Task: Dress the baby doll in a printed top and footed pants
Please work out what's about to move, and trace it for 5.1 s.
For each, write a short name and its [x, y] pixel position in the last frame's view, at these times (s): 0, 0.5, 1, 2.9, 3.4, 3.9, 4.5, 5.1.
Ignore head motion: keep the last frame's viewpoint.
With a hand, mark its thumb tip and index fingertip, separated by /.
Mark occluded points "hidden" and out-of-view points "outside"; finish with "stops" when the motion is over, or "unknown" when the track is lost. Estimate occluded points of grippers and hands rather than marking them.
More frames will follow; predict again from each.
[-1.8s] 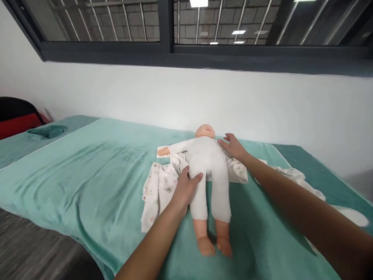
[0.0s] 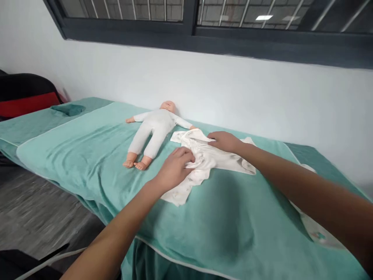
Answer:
bundle of white baby clothes with pastel print: [198, 159] [237, 171] [208, 237] hidden hidden hidden hidden hidden
white baby top with teal print: [349, 217] [349, 217] [349, 217] [349, 217] [349, 217] [349, 217] [290, 199] [245, 195]
white footed pants with teal print: [318, 226] [318, 226] [318, 226] [318, 226] [318, 226] [318, 226] [277, 182] [246, 173]
left hand: [190, 164]/[192, 163] [214, 152]/[217, 149] [251, 221]/[263, 189] unknown
right hand: [208, 143]/[207, 141] [253, 168]/[247, 166] unknown

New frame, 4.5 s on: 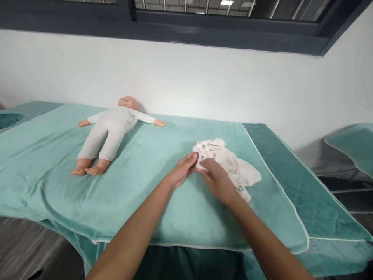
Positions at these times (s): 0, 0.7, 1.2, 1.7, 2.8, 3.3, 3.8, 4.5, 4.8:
white baby top with teal print: [236, 170] [206, 175] [199, 167] [204, 167] stops
white footed pants with teal print: [217, 158] [202, 156] [270, 127] [266, 181] hidden [258, 179] [255, 176] [260, 182] [261, 186]
left hand: [199, 154]/[203, 155] [183, 152]/[189, 155] [171, 146]/[185, 147] [179, 150]/[180, 151] stops
right hand: [198, 168]/[197, 170] [203, 158]/[203, 153] [274, 124]/[281, 112] [270, 174]/[266, 163] unknown

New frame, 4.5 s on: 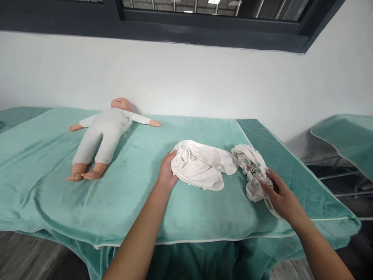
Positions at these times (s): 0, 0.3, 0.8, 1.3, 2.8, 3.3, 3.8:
white baby top with teal print: [202, 164] [202, 164] [201, 163] [174, 165] [161, 152] [175, 173] [175, 174]
left hand: [178, 150]/[179, 151] [178, 150]/[178, 151] [176, 151]/[175, 152] [175, 136]/[150, 135] [93, 137]/[95, 123] [132, 154]/[138, 147] [163, 168]/[163, 163]
right hand: [260, 177]/[266, 167] [261, 157]/[257, 152] [259, 151]/[254, 151] [197, 140]/[193, 124] [219, 128]/[214, 123] [209, 148]/[204, 144] [180, 166]/[182, 157]

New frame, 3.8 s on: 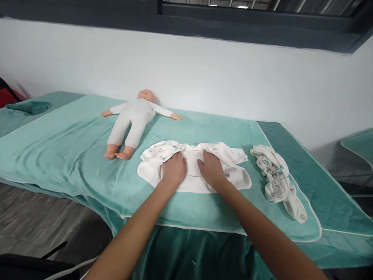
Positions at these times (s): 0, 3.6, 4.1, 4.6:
white baby top with teal print: [194, 166] [198, 148] stops
left hand: [184, 158]/[184, 155] [191, 131]/[183, 126] [197, 141]/[191, 134] [211, 163]/[212, 159]

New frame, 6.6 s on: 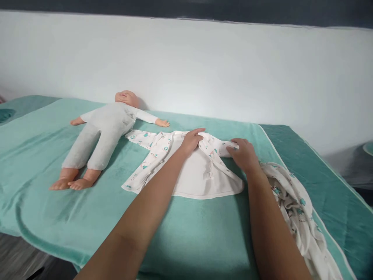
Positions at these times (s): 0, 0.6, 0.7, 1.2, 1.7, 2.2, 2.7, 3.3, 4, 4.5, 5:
white baby top with teal print: [191, 165] [187, 163] [187, 164] [186, 164] [186, 164] [184, 164] [184, 165] [185, 163] [185, 164] [181, 164] [180, 164]
left hand: [204, 137]/[205, 129] [211, 151]/[210, 141] [208, 150]/[207, 140] [206, 149]/[204, 138] [204, 147]/[203, 136] [205, 145]/[201, 133] [207, 140]/[205, 132] [226, 177]/[228, 170] [191, 194]/[203, 187] [138, 184]/[142, 173] [125, 176]/[131, 171]
right hand: [230, 146]/[232, 143] [242, 144]/[246, 143] [244, 143]/[247, 141] [235, 144]/[235, 135] [219, 147]/[215, 142] [208, 170]/[213, 179] [210, 149]/[216, 150] [223, 141]/[223, 139] [208, 153]/[205, 143] [160, 145]/[166, 140] [163, 139]/[169, 134]

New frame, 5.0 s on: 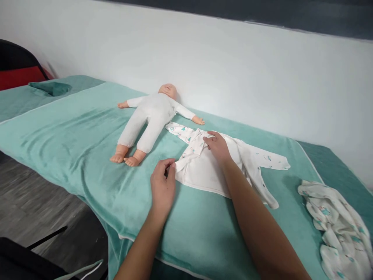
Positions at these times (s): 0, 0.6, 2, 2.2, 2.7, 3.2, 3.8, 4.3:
baby doll with white cloth body: [154, 111] [154, 111] [154, 111] [154, 111] [155, 112] [168, 112] [228, 156] [226, 160]
left hand: [172, 165]/[176, 161] [174, 168]/[178, 163] [189, 175]/[187, 184] [156, 151]/[161, 153] [140, 117]/[142, 117] [156, 105]/[161, 114] [227, 158]/[221, 155] [218, 158]/[216, 157]
right hand: [204, 137]/[207, 133] [207, 135]/[206, 130] [223, 160]/[232, 153] [207, 148]/[213, 139] [171, 96]/[180, 96] [177, 86]/[181, 92] [237, 122]/[238, 120] [219, 120]/[219, 115]

